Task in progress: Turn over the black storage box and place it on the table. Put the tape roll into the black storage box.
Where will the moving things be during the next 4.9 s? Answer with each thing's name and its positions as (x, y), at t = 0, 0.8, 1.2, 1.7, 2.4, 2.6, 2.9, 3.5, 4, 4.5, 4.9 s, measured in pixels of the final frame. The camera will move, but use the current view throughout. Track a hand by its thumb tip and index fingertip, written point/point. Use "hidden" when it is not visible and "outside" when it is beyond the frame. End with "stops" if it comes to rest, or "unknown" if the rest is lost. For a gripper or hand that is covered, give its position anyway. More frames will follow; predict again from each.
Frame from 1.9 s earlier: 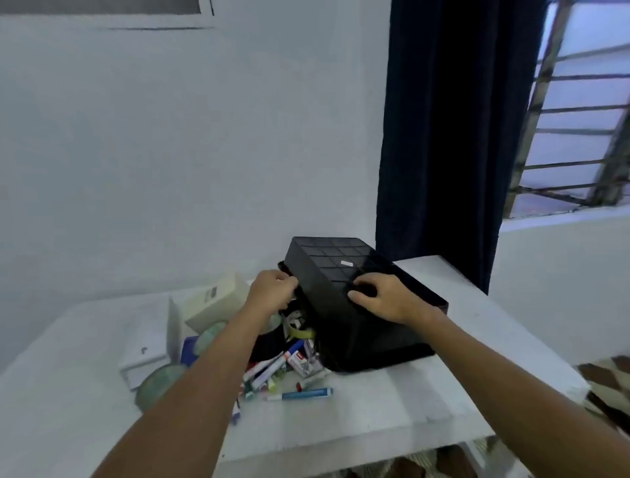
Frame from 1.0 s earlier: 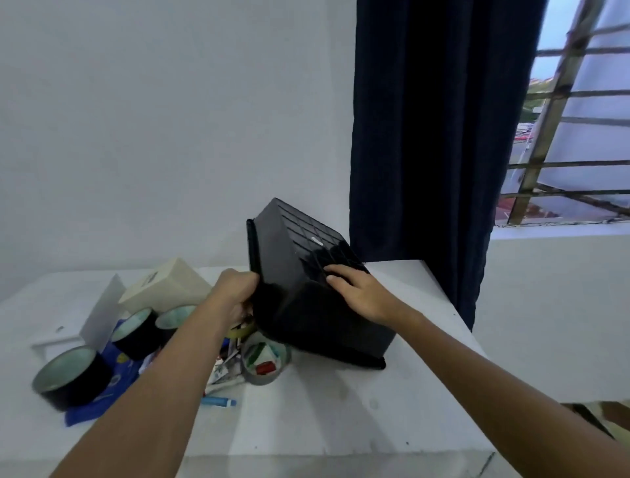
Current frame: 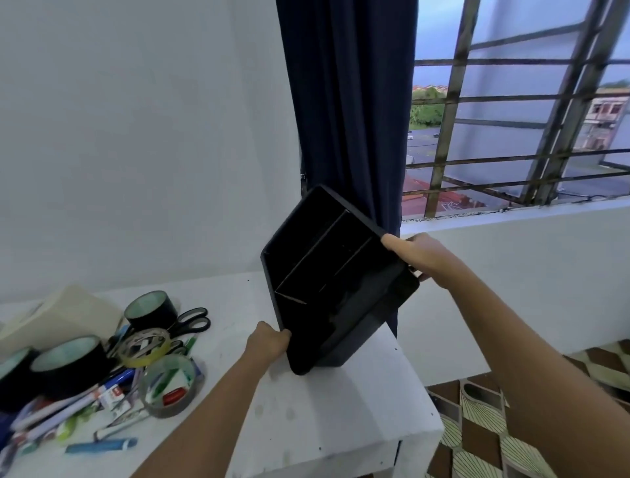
black storage box: (335, 279) (315, 300) (313, 300) (309, 304) (310, 309) (309, 310) (303, 303) (306, 295) (311, 294) stops
black tape roll: (151, 311) (151, 311) (151, 311) (151, 311) (151, 311) (151, 311) (151, 311) (151, 311) (151, 311) (152, 312) (187, 253)
black tape roll: (70, 367) (70, 367) (70, 367) (70, 367) (70, 367) (70, 367) (70, 367) (70, 367) (70, 367) (76, 357) (135, 257)
left hand: (289, 330)/(273, 331) (245, 312)/(243, 316) (246, 314)/(243, 316) (252, 320)/(237, 314) (252, 308)/(240, 331) (254, 339)/(251, 329) (268, 341)/(243, 346) (256, 332)/(255, 316) (97, 321)/(95, 307) (89, 367)/(60, 372) (141, 262)/(135, 251)
right hand: (381, 238)/(390, 256) (375, 299)/(372, 306) (370, 294)/(373, 289) (377, 283)/(374, 280) (402, 292)/(420, 286) (354, 325)/(364, 316) (350, 323)/(363, 347) (334, 299)/(341, 310) (149, 298)/(152, 300) (155, 322)/(150, 312) (188, 259)/(186, 251)

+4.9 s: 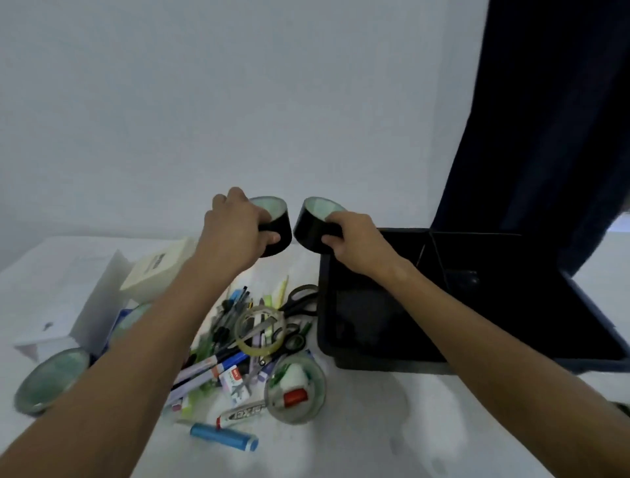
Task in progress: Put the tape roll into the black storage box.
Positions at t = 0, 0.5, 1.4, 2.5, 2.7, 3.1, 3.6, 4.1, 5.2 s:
black tape roll: (320, 225) (404, 258) (406, 266) stops
black tape roll: (269, 225) (368, 247) (367, 262) (362, 264) stops
black tape roll: (133, 323) (133, 323) (133, 323) (149, 332) (151, 329) (199, 268) (410, 273) (414, 309) (418, 306)
black tape roll: (54, 382) (54, 382) (54, 382) (88, 374) (80, 375) (127, 287) (363, 260) (367, 301) (360, 303)
left hand: (278, 233)/(268, 217) (363, 259)/(357, 248) (358, 274)/(358, 274) (65, 384)/(54, 359) (86, 400)/(78, 382) (124, 294)/(120, 285) (363, 270)/(366, 261) (372, 315)/(363, 309) (330, 283)/(331, 276)
right hand: (327, 236)/(323, 224) (409, 275)/(405, 264) (411, 288)/(407, 281) (148, 336)/(136, 319) (154, 345)/(149, 328) (202, 278)/(201, 264) (420, 300)/(419, 292) (433, 326)/(433, 330) (369, 298)/(374, 294)

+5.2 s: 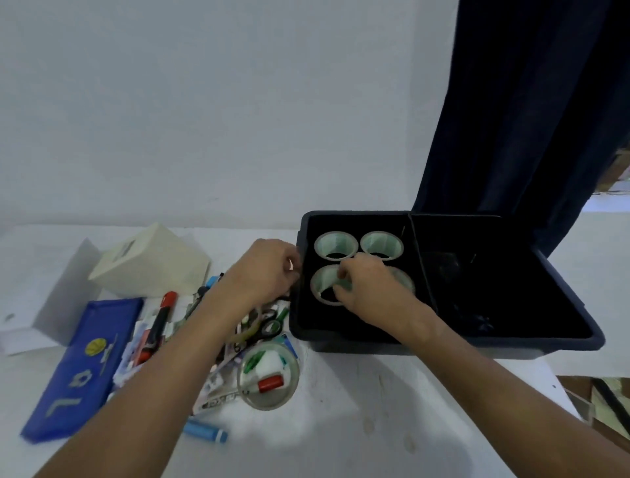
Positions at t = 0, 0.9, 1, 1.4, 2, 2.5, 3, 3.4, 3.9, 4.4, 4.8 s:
gray tape roll: (268, 376) (246, 322) (265, 286) (384, 244) (362, 252) (381, 246) (383, 230) (362, 243) (363, 246) stops
thin yellow tape roll: (243, 326) (223, 284) (226, 263) (312, 235) (336, 230) (329, 236) (359, 267) stops
left hand: (297, 268)/(299, 261) (205, 283)/(195, 298) (204, 261)/(197, 276) (290, 230)/(286, 236) (317, 223)/(316, 227) (309, 229)/(309, 231) (337, 255)/(338, 260) (326, 226)/(331, 240) (343, 233)/(348, 247) (348, 224)/(347, 240) (296, 204)/(300, 214)
right hand: (336, 283)/(342, 278) (263, 294)/(282, 305) (284, 264)/(303, 275) (412, 237)/(411, 245) (381, 234)/(383, 248) (402, 231)/(407, 241) (410, 222)/(409, 235) (390, 231)/(394, 245) (384, 231)/(387, 246) (379, 224)/(386, 243) (332, 199)/(329, 204)

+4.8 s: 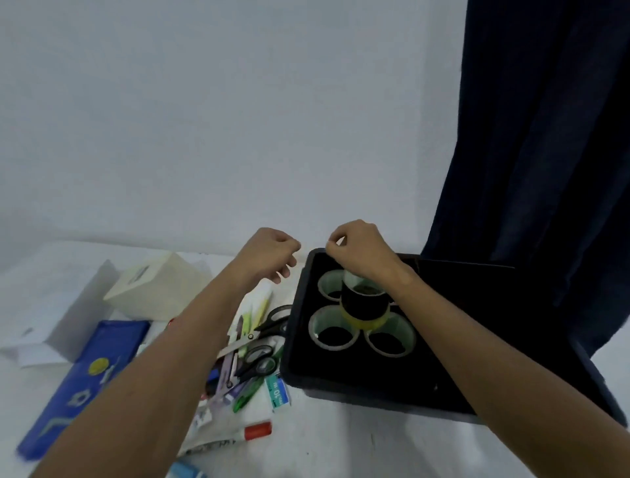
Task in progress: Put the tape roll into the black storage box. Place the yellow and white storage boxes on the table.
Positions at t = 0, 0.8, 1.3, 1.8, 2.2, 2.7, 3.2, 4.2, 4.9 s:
yellow storage box: (157, 287) (164, 285) (211, 237) (243, 247) (249, 253) (249, 248) stops
white storage box: (61, 315) (61, 315) (61, 315) (61, 315) (61, 315) (61, 315) (69, 321) (177, 237) (161, 222)
left hand: (295, 244)/(299, 254) (123, 311)/(135, 261) (179, 266)/(169, 210) (214, 258)/(224, 256) (217, 261)/(229, 257) (223, 249)/(219, 245) (72, 275)/(42, 276) (131, 213)/(153, 224) (98, 221)/(98, 219)
right hand: (330, 242)/(328, 245) (157, 309)/(177, 264) (189, 212)/(226, 215) (238, 242)/(256, 249) (255, 268)/(266, 249) (246, 251)/(256, 240) (101, 304)/(105, 302) (188, 212)/(186, 212) (183, 237)/(171, 221)

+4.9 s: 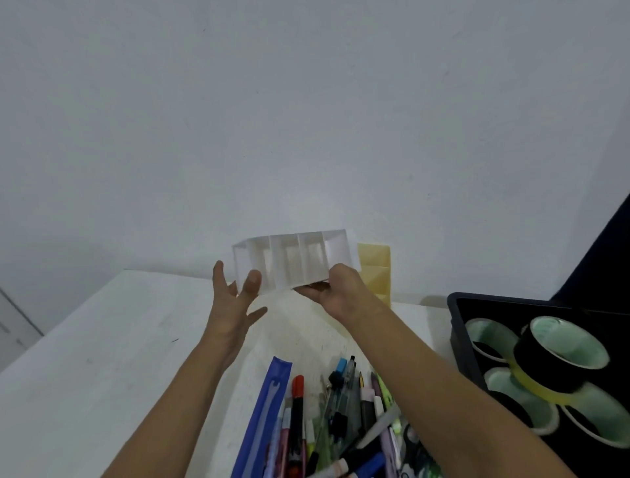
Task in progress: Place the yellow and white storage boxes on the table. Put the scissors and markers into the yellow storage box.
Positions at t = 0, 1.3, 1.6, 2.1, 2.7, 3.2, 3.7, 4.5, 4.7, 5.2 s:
large black scissors: (386, 419) (386, 419) (386, 419) (386, 419) (386, 419) (386, 419) (411, 404) (391, 276) (374, 202) (360, 236)
small black scissors: (413, 456) (413, 456) (413, 456) (413, 456) (413, 456) (413, 456) (408, 459) (417, 332) (412, 235) (382, 234)
left hand: (262, 267)/(224, 257) (279, 257)/(272, 258) (284, 283)/(262, 262) (277, 381)/(281, 368) (282, 431)/(282, 417) (315, 378)/(294, 360) (426, 373)/(412, 349) (390, 253)/(389, 256) (362, 192)/(362, 192) (356, 233)/(351, 238)
right hand: (323, 280)/(310, 262) (310, 264)/(314, 269) (312, 282)/(321, 289) (345, 418)/(337, 410) (312, 422)/(302, 412) (377, 386)/(375, 381) (432, 435)/(433, 442) (430, 303)/(419, 304) (426, 224)/(417, 222) (396, 226)/(387, 225)

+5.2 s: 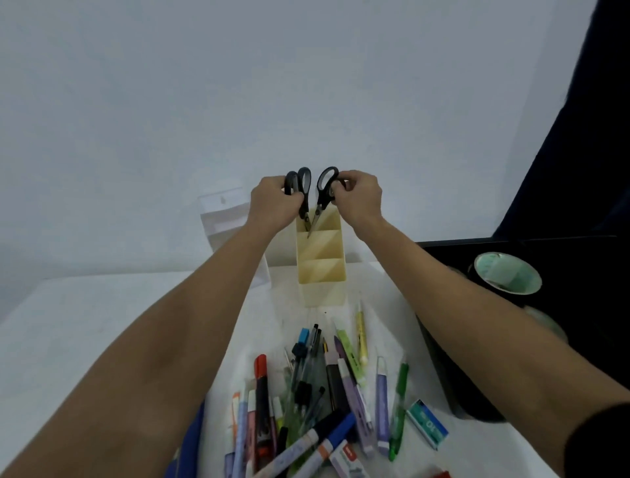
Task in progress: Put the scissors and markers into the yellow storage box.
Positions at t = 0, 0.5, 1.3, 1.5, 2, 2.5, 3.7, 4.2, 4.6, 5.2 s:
small black scissors: (325, 195) (319, 214) hidden hidden hidden hidden hidden hidden hidden hidden
black and red marker: (262, 406) (262, 406) (262, 406) (260, 417) (267, 391) (292, 219) (300, 263) (300, 263) (300, 263) hidden
white marker with black cap: (297, 448) (297, 448) (297, 448) (281, 461) (289, 433) (330, 217) (308, 264) (308, 264) (308, 264) hidden
white marker with blue cap: (325, 448) (325, 448) (325, 448) (325, 448) (325, 448) (325, 448) (325, 448) (330, 435) (325, 352) (315, 239)
white marker with red cap: outside outside outside outside outside outside outside outside (376, 357) (335, 232)
left hand: (296, 198)/(293, 204) (301, 209)/(302, 214) (274, 353)/(262, 356) (273, 414)/(248, 428) (267, 394)/(244, 407) (286, 203)/(285, 207) (316, 470)/(315, 474) outside/(329, 475) (303, 335)/(304, 339) (310, 219)/(313, 221)
right hand: (338, 185)/(329, 185) (330, 212)/(324, 210) (294, 413)/(290, 403) (287, 464)/(278, 447) (300, 428)/(287, 419) (332, 210)/(331, 218) outside/(359, 470) outside (369, 342)/(354, 311) (341, 231)/(335, 225)

